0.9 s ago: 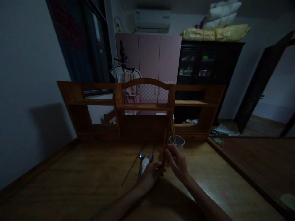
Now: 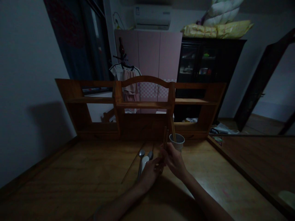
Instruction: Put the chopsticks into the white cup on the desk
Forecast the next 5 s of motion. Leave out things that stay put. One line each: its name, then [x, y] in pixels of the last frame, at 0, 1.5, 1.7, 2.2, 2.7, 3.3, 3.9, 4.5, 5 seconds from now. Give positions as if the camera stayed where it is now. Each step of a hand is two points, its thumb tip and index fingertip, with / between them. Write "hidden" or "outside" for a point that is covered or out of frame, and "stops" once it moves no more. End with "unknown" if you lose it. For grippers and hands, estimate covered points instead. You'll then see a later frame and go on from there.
left hand: [165, 163]/[168, 160] [163, 163]/[168, 164] [163, 163]/[168, 163] [164, 163]/[168, 165] [164, 164]/[167, 167] [164, 166]/[168, 167] [165, 167]/[169, 167] [165, 167]/[168, 163] [166, 168]/[170, 168]
right hand: [164, 151]/[162, 149] [166, 151]/[162, 143] [166, 151]/[162, 142] [166, 151]/[162, 142] [167, 150]/[162, 141] [167, 149]/[163, 141] [167, 148]/[163, 142] [168, 147]/[163, 142] [169, 145]/[164, 141]

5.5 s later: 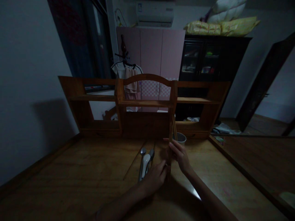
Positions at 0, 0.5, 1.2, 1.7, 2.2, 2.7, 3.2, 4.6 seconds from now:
pair of wooden chopsticks: [170, 148] [169, 148] [169, 147] [169, 146] [170, 144] [171, 141] [192, 112] [178, 132]
left hand: [168, 167]/[171, 169] [168, 166]/[171, 166] [168, 165]/[170, 162] [165, 163]/[169, 160] [165, 162]/[168, 157] [164, 162]/[168, 155] [163, 159]/[166, 153] [161, 158]/[163, 149]
right hand: [171, 144]/[166, 139] [170, 145]/[165, 141] [170, 144]/[165, 143] [171, 144]/[166, 140] [172, 144]/[167, 139] [170, 144]/[170, 147] [192, 110]/[192, 112] [177, 128]/[178, 131]

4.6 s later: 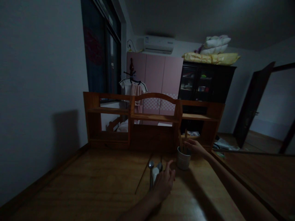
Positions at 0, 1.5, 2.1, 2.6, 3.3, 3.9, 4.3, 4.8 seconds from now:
brown wooden chopstick: [144, 173] [147, 166] [148, 160] [162, 150] [165, 157] [167, 158] stops
brown wooden chopstick: [161, 161] [163, 173] [169, 170] [175, 153] [173, 157] [172, 158] stops
left hand: [174, 170]/[174, 162] [146, 167]/[145, 166] [149, 159]/[149, 162] [166, 157]/[167, 158] [168, 165]/[169, 163] [168, 165]/[170, 161] stops
right hand: [185, 142]/[185, 145] [167, 182]/[166, 182] [172, 174]/[171, 172] [178, 159]/[176, 162] [174, 166]/[173, 164] [174, 166]/[170, 161] [173, 166]/[172, 163] [173, 167]/[173, 164]

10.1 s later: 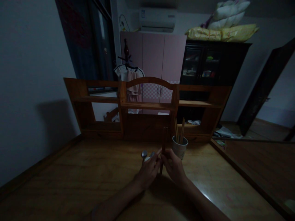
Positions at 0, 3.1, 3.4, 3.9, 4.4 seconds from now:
brown wooden chopstick: [163, 150] [165, 152] [163, 154] [176, 136] [186, 133]
brown wooden chopstick: [164, 150] [166, 152] [164, 154] [177, 137] [188, 134]
left hand: [161, 160]/[163, 148] [142, 177]/[149, 160] [144, 141]/[147, 141] [143, 147]/[146, 150] [143, 149]/[146, 152]
right hand: [163, 157]/[162, 154] [165, 156]/[165, 155] [165, 155]/[164, 155] [175, 141]/[176, 142] [189, 131]/[193, 134]

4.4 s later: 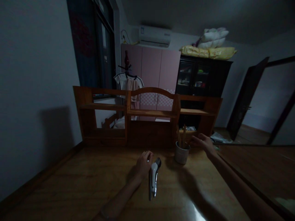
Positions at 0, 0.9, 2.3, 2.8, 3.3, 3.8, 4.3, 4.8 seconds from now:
short metal spoon: [157, 173] [157, 173] [157, 173] [157, 173] [161, 168] [162, 173] [166, 172] [186, 145]
left hand: [152, 154]/[154, 157] [153, 156]/[154, 158] [150, 162]/[150, 160] stops
right hand: [193, 137]/[196, 139] [188, 142]/[190, 143] [162, 167]/[158, 160] [162, 165]/[158, 160] [168, 160]/[164, 151] [166, 162]/[162, 158] [168, 159]/[164, 156] [196, 133]/[198, 122]

